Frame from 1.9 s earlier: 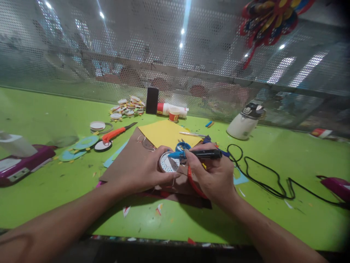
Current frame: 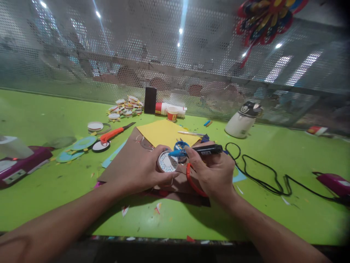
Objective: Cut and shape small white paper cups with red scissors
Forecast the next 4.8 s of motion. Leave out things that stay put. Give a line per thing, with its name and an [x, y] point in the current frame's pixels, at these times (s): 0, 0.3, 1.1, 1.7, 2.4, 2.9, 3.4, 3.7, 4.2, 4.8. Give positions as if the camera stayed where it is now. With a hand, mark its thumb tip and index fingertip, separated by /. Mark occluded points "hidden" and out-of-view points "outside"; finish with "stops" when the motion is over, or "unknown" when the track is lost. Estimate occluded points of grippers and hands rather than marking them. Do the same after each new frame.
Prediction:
black marker with blue tip: [196, 151] [204, 148] [196, 155] [193, 157] [204, 150] [199, 152] [197, 152] [195, 155] [202, 152] [199, 153]
right hand: [187, 150]/[191, 155] [194, 144]/[197, 149] [188, 153]/[189, 153] [183, 156]/[185, 158] [194, 145]/[198, 156] [191, 149]/[192, 154] [187, 150]/[190, 155] [185, 153]/[191, 160] [191, 150]/[199, 162] [188, 150]/[193, 158]

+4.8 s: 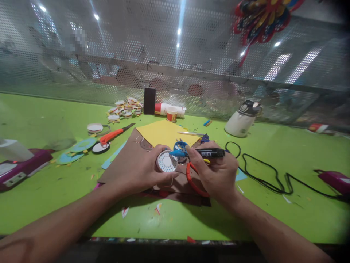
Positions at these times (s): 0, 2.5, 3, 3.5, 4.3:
small white paper cup with blue dots: [167, 161] [165, 155] [161, 148] [158, 144] [158, 148]
black marker with blue tip: [198, 153] [212, 132] [195, 143] [192, 146] [191, 147]
left hand: [176, 174]/[172, 158] [172, 168]/[170, 149] [169, 159]/[165, 141] [167, 154]/[161, 134] [168, 158]/[159, 138]
right hand: [187, 150]/[193, 158] [212, 123]/[206, 128] [201, 131]/[203, 127] [191, 137]/[191, 131] [179, 160]/[183, 129]

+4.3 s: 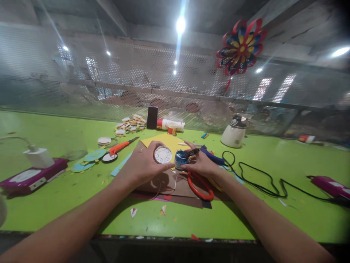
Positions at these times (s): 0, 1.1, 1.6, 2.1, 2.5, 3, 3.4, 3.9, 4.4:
small white paper cup with blue dots: [162, 155] [166, 161] [165, 161] [167, 164] [169, 169] [170, 165] [168, 162] [175, 164] [175, 167]
black marker with blue tip: [191, 153] [202, 126] [195, 123] stops
small blue paint pot: [181, 159] [198, 131] [193, 127] stops
left hand: [171, 163]/[163, 147] [172, 167]/[169, 156] [172, 167]/[166, 155] [173, 169]/[167, 157] [178, 173]/[169, 162] [178, 169]/[169, 158] [176, 168]/[168, 151] [172, 170]/[175, 159] [174, 175]/[177, 162]
right hand: [181, 166]/[183, 140] [197, 126]/[199, 123] [189, 119]/[191, 117] unknown

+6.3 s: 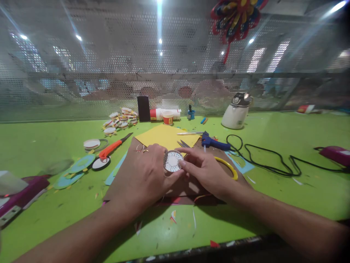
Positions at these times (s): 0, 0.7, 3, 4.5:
left hand: [180, 170]/[167, 159] [184, 172]/[174, 159] [173, 167]/[172, 150] [175, 166]/[173, 149]
right hand: [179, 163]/[173, 153] [183, 160]/[176, 153] [182, 158]/[180, 158] [184, 152]/[180, 157]

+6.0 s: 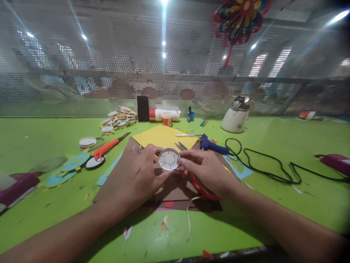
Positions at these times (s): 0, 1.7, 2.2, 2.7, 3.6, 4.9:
small white paper cup with blue dots: [169, 159] [166, 154] [154, 141] [144, 131] [152, 138] [128, 124]
scissors with red and yellow handles: [197, 172] [197, 172] [197, 172] [198, 168] [222, 148] [182, 179]
right hand: [177, 162]/[171, 162] [181, 155]/[178, 158] [206, 166]/[203, 162] [200, 175]/[196, 162] [209, 153]/[209, 145] [184, 210]/[174, 176]

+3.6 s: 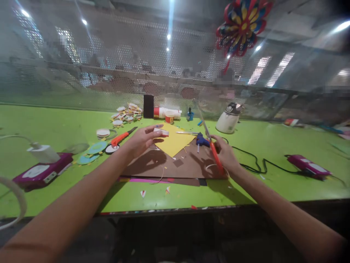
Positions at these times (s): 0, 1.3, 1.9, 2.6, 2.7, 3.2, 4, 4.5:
small white paper cup with blue dots: [161, 133] [153, 123] [153, 122] [154, 122] [152, 121] [150, 123] [150, 125] [152, 126]
scissors with red and yellow handles: [211, 143] [184, 159] [186, 161] [187, 161] [186, 160] [185, 161] stops
left hand: [164, 132]/[165, 125] [148, 128]/[154, 112] [148, 126]/[149, 113] [150, 126]/[152, 113] [150, 127]/[152, 111] [149, 136]/[151, 110] [152, 135]/[155, 111] [154, 137]/[155, 113]
right hand: [202, 147]/[203, 141] [182, 179]/[177, 159] [182, 177]/[176, 161] [181, 171]/[178, 165] [182, 171]/[178, 163] [185, 174]/[181, 160] stops

